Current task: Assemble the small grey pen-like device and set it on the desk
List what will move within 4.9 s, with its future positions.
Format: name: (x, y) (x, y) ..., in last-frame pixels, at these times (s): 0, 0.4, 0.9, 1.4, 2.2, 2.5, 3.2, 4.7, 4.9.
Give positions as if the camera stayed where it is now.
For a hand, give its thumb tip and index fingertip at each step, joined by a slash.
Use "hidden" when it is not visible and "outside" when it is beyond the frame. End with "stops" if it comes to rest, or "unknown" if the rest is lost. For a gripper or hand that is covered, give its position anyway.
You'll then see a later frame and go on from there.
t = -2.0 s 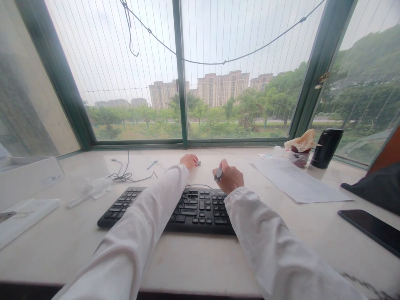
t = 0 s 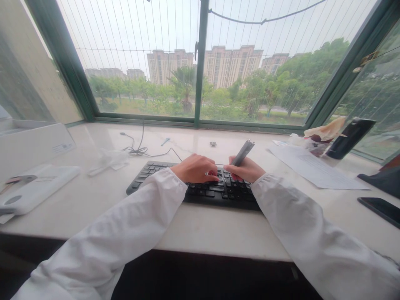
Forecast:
grey pen-like tool: (242, 155) (240, 156) (239, 154) (232, 154) (230, 154) (227, 153) (228, 152) (232, 153) (231, 153)
right hand: (224, 168)/(233, 171) (222, 169)/(231, 171) (222, 168)/(229, 174) (219, 167)/(227, 175) (218, 166)/(223, 170) (218, 166)/(220, 168) (218, 165)/(222, 169) stops

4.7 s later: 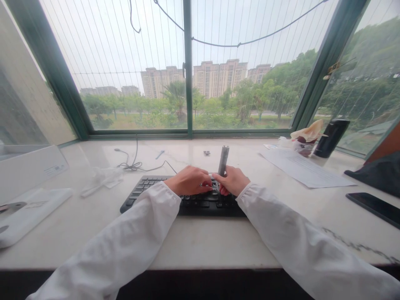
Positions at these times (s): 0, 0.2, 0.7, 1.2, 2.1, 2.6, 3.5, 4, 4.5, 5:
grey pen-like tool: (223, 162) (222, 161) (226, 163) (233, 169) (237, 175) (237, 177) (239, 173) (237, 171) (238, 166) (238, 168)
right hand: (212, 175)/(217, 179) (211, 175)/(217, 179) (212, 181)/(218, 181) (218, 188)/(216, 184) (223, 187)/(218, 187) (222, 190)/(218, 189) (217, 184)/(217, 186) (218, 181)/(219, 180) stops

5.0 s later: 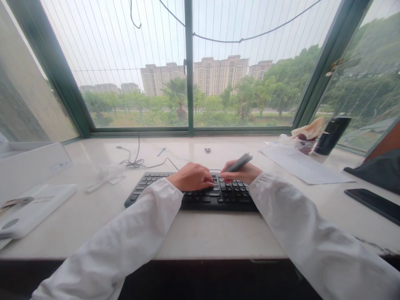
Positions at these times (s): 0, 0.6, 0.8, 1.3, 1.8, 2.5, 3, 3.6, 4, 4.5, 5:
grey pen-like tool: (239, 164) (234, 167) (233, 167) (231, 162) (233, 160) (223, 158) (224, 158) (225, 160) (227, 160) (233, 166) (230, 171)
right hand: (219, 177)/(222, 175) (217, 178)/(221, 177) (217, 177)/(219, 178) (217, 173)/(218, 176) (216, 170)/(223, 178) (213, 169)/(218, 175) (214, 172)/(219, 176) (214, 174)/(219, 177) (214, 174)/(219, 176) (216, 179)/(223, 177) (215, 182)/(222, 179)

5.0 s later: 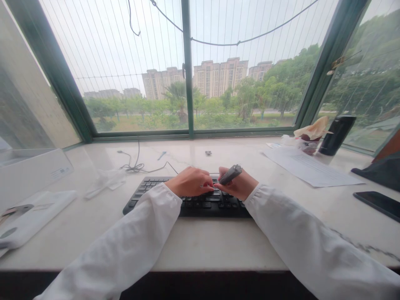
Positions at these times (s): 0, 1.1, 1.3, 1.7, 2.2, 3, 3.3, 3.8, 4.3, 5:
grey pen-like tool: (230, 175) (227, 175) (227, 170) (228, 173) (230, 173) (231, 177) (225, 178) (198, 173) (197, 171) (204, 162)
left hand: (214, 189)/(210, 189) (210, 188)/(207, 188) (213, 189)/(207, 188) (211, 183)/(204, 185) (210, 181)/(203, 184) (206, 176)/(200, 180) (204, 173)/(199, 177) (197, 172)/(196, 174) (191, 170)/(192, 170) (184, 163)/(182, 163)
right hand: (215, 187)/(223, 184) (213, 184)/(221, 185) (212, 184)/(221, 185) (213, 185)/(220, 185) (214, 186)/(217, 183) (215, 191)/(214, 186) (212, 189)/(213, 186) (205, 188)/(205, 185) (203, 186)/(204, 183) (199, 182)/(209, 181)

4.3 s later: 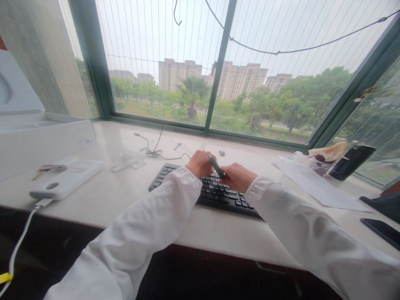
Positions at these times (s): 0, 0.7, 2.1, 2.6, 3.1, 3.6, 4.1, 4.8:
grey pen-like tool: (217, 167) (226, 160) (217, 163) (229, 164) (237, 165) (262, 155) (269, 158) (267, 164)
left hand: (211, 164)/(210, 164) (205, 157)/(201, 157) (207, 157)/(204, 159) (211, 159)/(207, 159) (215, 161)/(210, 163) (231, 169)/(226, 171) (243, 179)/(242, 169) (237, 172)/(233, 170)
right hand: (220, 181)/(222, 179) (218, 177)/(227, 178) (220, 181)/(229, 183) (225, 181)/(230, 182) (230, 181)/(235, 183) (247, 165)/(249, 173) (250, 164)/(246, 170) (246, 170)/(245, 171)

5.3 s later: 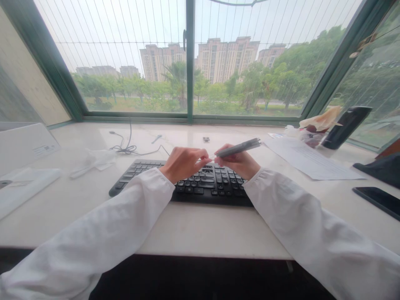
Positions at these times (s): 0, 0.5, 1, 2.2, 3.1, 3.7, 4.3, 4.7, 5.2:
grey pen-like tool: (239, 148) (243, 142) (236, 145) (235, 146) (236, 146) (236, 146) (222, 157) (218, 160) (217, 159)
left hand: (211, 160)/(205, 159) (211, 161)/(207, 158) (210, 175)/(206, 172) (206, 174)/(202, 171) (209, 174)/(203, 171) (200, 162)/(200, 164) (199, 165)/(194, 167) stops
right hand: (216, 161)/(219, 156) (218, 151)/(226, 158) (217, 157)/(225, 162) (215, 157)/(224, 163) (216, 155)/(226, 162) (213, 158)/(222, 163) (206, 172)/(210, 169) stops

